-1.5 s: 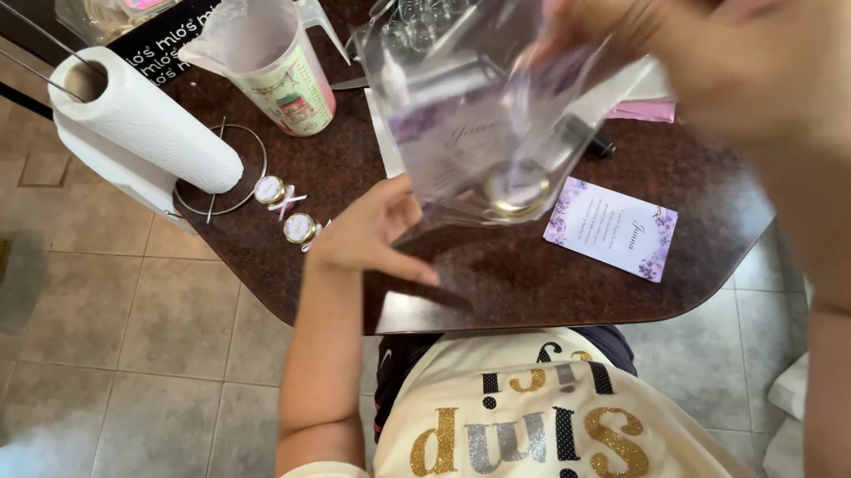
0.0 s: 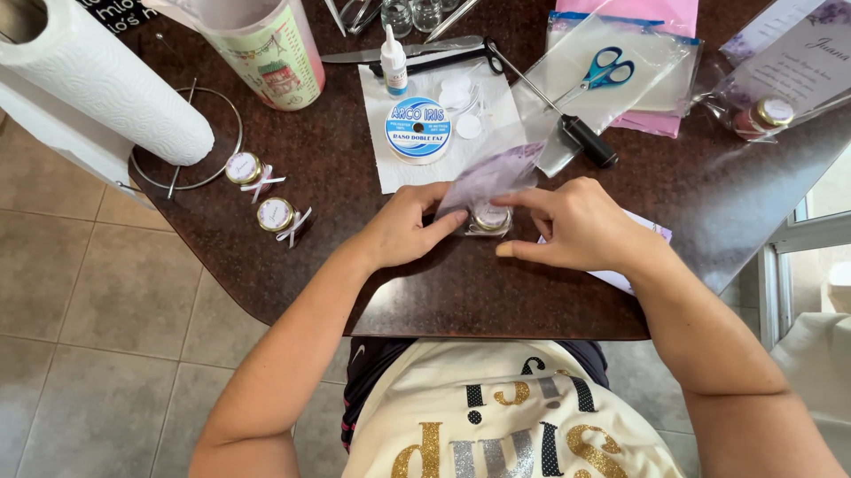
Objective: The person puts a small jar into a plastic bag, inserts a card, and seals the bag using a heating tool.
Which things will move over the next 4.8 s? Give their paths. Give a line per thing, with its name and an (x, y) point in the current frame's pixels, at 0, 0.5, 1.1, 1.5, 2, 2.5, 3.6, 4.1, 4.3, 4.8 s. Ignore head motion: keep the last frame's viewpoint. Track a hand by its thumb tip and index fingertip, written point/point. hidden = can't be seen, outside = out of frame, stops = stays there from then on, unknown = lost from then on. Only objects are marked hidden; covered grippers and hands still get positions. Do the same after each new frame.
clear plastic bag with floral card and small jar: (489, 193) (488, 187) (489, 205) (482, 202) (482, 208) (478, 198) (473, 197) (480, 204) (484, 203) (488, 198)
left hand: (463, 214)/(472, 192) (459, 214)/(467, 215) (449, 217)/(434, 226) (453, 205)/(460, 164) (466, 170)/(471, 174) (414, 237)/(425, 200) (458, 249)/(446, 202) (470, 235)/(459, 217) (461, 248)/(455, 200) (462, 181)/(460, 177)
right hand: (504, 248)/(497, 203) (492, 251)/(498, 206) (513, 203)/(524, 164) (509, 194)/(499, 161) (529, 148)/(488, 171) (559, 168)/(546, 152) (503, 246)/(509, 199) (481, 255)/(492, 198) (492, 250)/(507, 190) (549, 154)/(551, 160)

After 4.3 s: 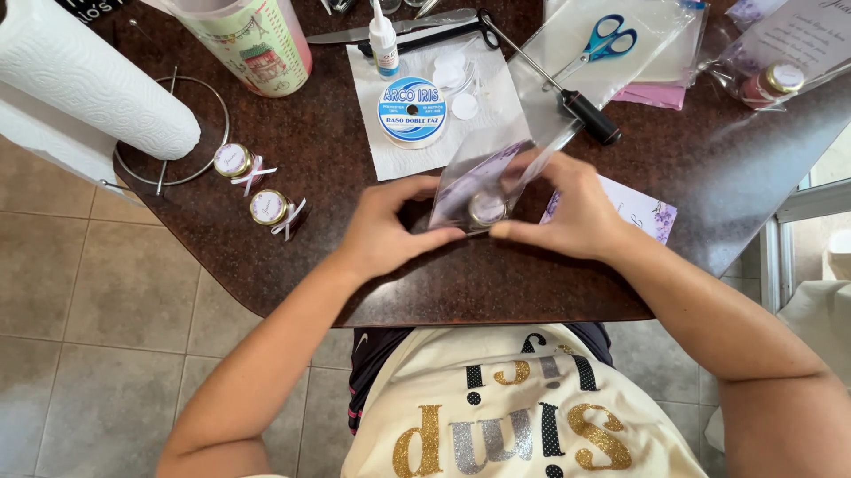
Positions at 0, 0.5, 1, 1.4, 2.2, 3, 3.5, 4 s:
clear plastic bag with floral card and small jar: (481, 187) (485, 183) (748, 97) (771, 99) (752, 97) (767, 92) (764, 84) (764, 84)
left hand: (460, 235)/(451, 186) (458, 168)/(455, 163) outside (815, 10)/(802, 8) (770, 53)/(815, 23) (790, 20)/(785, 12) outside (701, 14)/outside
right hand: (492, 236)/(504, 173) (548, 135)/(551, 141) outside outside (812, 90)/(848, 45) outside outside outside

